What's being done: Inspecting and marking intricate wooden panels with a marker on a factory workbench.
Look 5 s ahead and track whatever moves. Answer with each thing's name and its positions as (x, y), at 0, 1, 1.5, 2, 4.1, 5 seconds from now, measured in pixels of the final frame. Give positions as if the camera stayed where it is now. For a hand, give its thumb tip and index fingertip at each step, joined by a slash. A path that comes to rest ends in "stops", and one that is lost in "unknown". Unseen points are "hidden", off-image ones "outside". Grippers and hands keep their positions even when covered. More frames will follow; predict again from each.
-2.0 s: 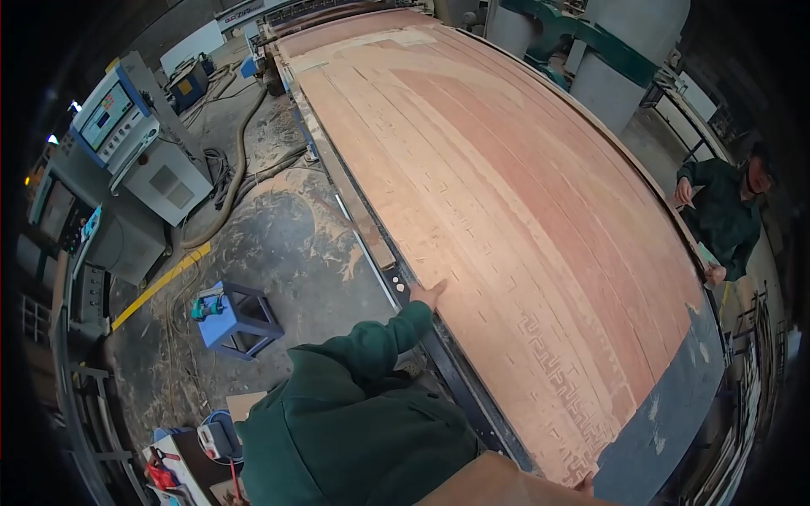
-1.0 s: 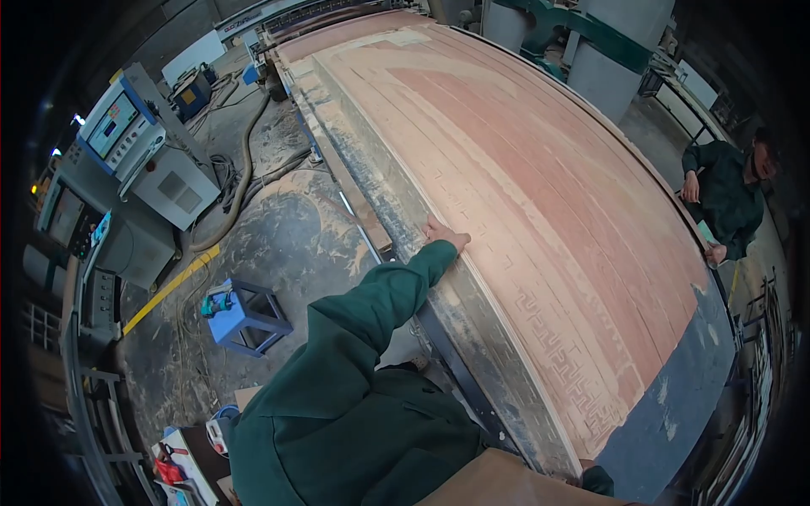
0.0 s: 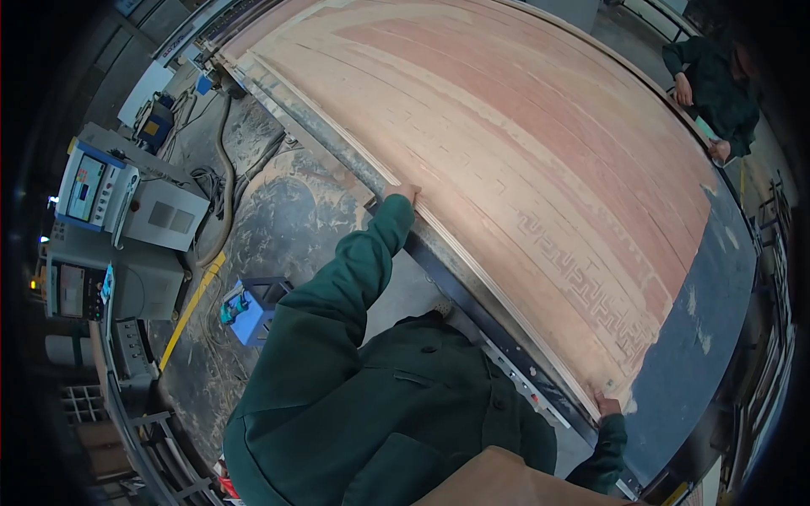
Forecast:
long carved wooden lattice panel: (424, 213) (481, 273) (511, 304) (520, 304) (528, 303) (531, 305)
left hand: (418, 186)/(411, 189) (464, 269)/(464, 281) (516, 330)/(517, 343) (523, 327)/(525, 335) unknown
right hand: (595, 392)/(595, 406) (602, 396)/(608, 398) (597, 403)/(593, 402) (598, 397)/(598, 398) (584, 399)/(614, 381) (578, 412)/(599, 388)

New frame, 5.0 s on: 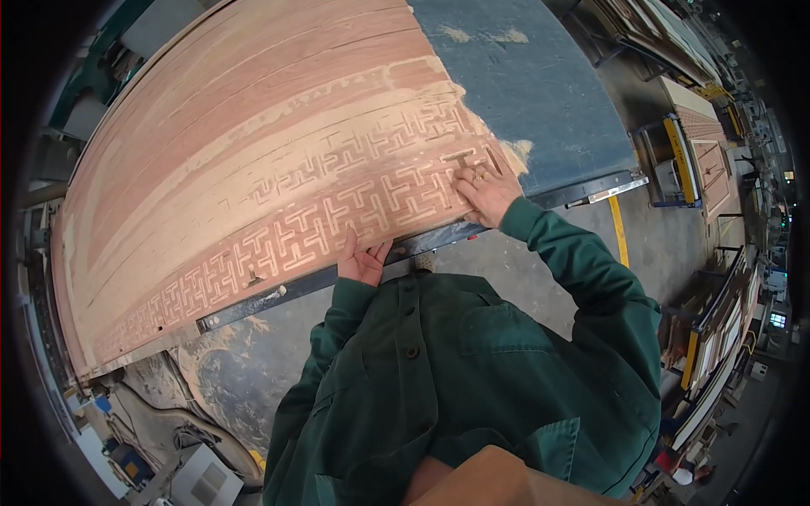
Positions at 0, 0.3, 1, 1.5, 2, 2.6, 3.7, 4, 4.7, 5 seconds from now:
long carved wooden lattice panel: (323, 228) (322, 228) (317, 229) (314, 233) (310, 232) (309, 233) (302, 239) stops
left hand: (348, 232)/(367, 222) (348, 231)/(366, 220) (349, 228)/(366, 219) (350, 229)/(367, 220) (349, 230)/(367, 220) (351, 228)/(370, 219) (352, 230)/(373, 222) (351, 230)/(375, 219) (348, 229)/(372, 222) (305, 244)/(330, 228)
right hand: (476, 216)/(457, 183) (474, 212)/(459, 185) (457, 218)/(441, 190) (435, 230)/(422, 169) (429, 223)/(415, 168) (406, 237)/(397, 192) (396, 247)/(385, 221) (401, 240)/(387, 217) (403, 232)/(383, 212) (405, 232)/(386, 216)

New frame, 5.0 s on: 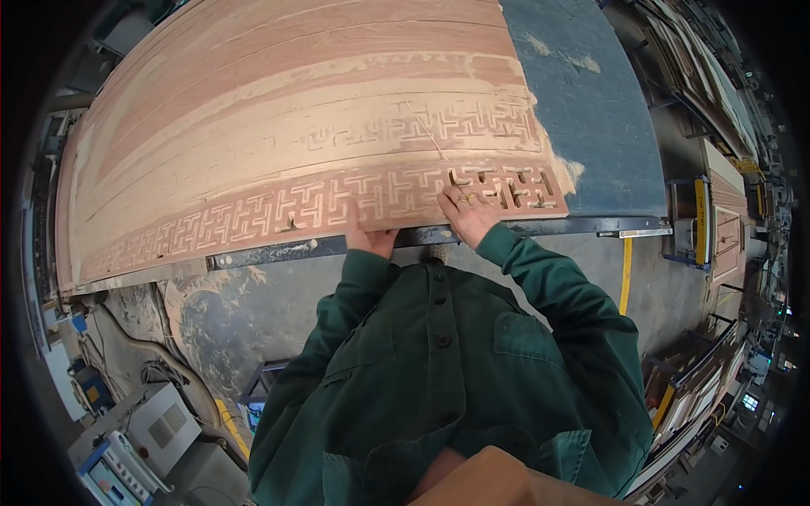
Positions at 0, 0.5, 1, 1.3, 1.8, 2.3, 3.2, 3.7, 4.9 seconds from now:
long carved wooden lattice panel: (347, 200) (338, 198) (334, 200) (333, 200) (330, 198) (330, 199) (329, 198) (322, 199) (319, 200)
right hand: (456, 216)/(443, 196) (450, 216)/(437, 194) (426, 225)/(413, 210) (423, 223)/(407, 207) (423, 220)/(415, 167) (421, 221)/(420, 155) (415, 216)/(398, 179) (396, 223)/(377, 194) (401, 213)/(387, 202)

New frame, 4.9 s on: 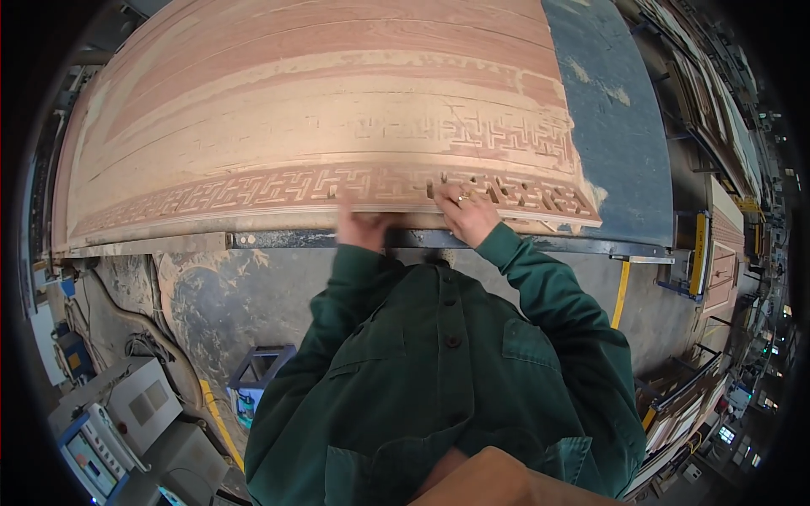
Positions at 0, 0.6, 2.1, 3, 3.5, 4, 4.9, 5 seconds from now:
long carved wooden lattice panel: (364, 187) (370, 179) (382, 187) (390, 191) stops
left hand: (343, 194)/(362, 188) (332, 193)/(339, 187) (360, 194)/(370, 192) (354, 204)/(366, 196) (354, 195)/(366, 189) stops
right hand: (448, 212)/(438, 199) (509, 217)/(504, 208) (452, 223)/(451, 186) (465, 181)/(461, 165) (467, 178)/(458, 156) (484, 194)/(470, 145) (491, 210)/(470, 151) (488, 205)/(467, 150)

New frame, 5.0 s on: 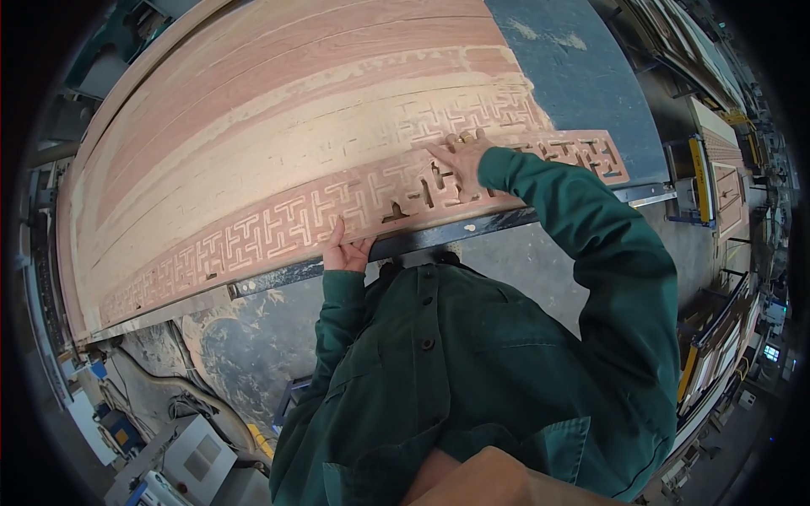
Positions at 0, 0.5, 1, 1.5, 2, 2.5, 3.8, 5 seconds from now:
long carved wooden lattice panel: (370, 200) (368, 197) (369, 198) (356, 204) (353, 205) hidden (333, 213) (320, 214)
right hand: (468, 193)/(434, 145) (475, 168)/(466, 158) (475, 171)/(469, 161) (431, 175)/(423, 166) (412, 163)/(415, 155) (395, 168)/(390, 158) (394, 200)/(390, 197) (377, 203)/(366, 176)

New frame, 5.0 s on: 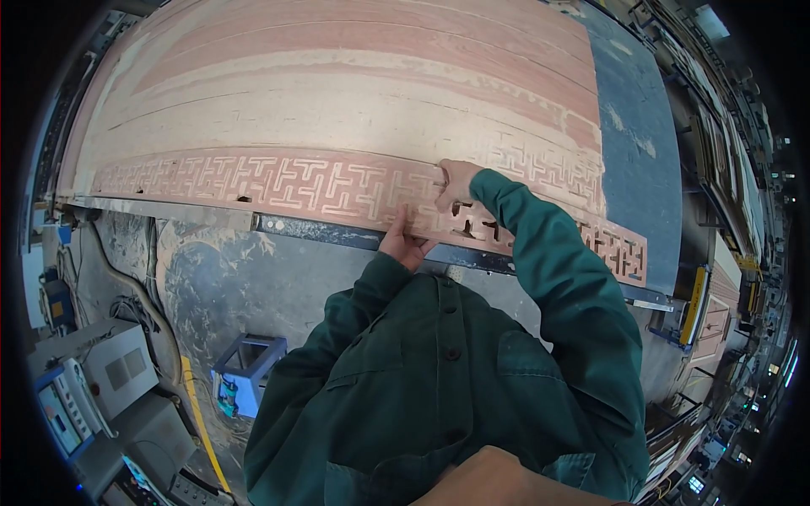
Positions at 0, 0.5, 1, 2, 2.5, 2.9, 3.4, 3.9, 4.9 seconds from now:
long carved wooden lattice panel: (383, 192) (384, 191) (383, 192) (376, 193) (371, 191) (368, 192) (377, 189) (388, 191) (332, 185)
small wooden cutout scrap: hidden hidden hidden hidden hidden hidden hidden (447, 244) (415, 214)
left hand: (400, 207)/(422, 207) (400, 208)/(423, 207) (400, 207)/(423, 207) (411, 215)/(418, 222) (417, 213)/(413, 227) (415, 215)/(413, 225) (335, 197)/(367, 198) (345, 187)/(361, 191) (287, 185)/(314, 194)
right hand: (444, 208)/(440, 178) (445, 208)/(448, 176) (441, 213)/(446, 181) (428, 183)/(441, 173) (429, 182)/(445, 175) (435, 182)/(449, 176) (446, 159)/(449, 161) (443, 253)/(451, 254) (426, 221)/(431, 216)

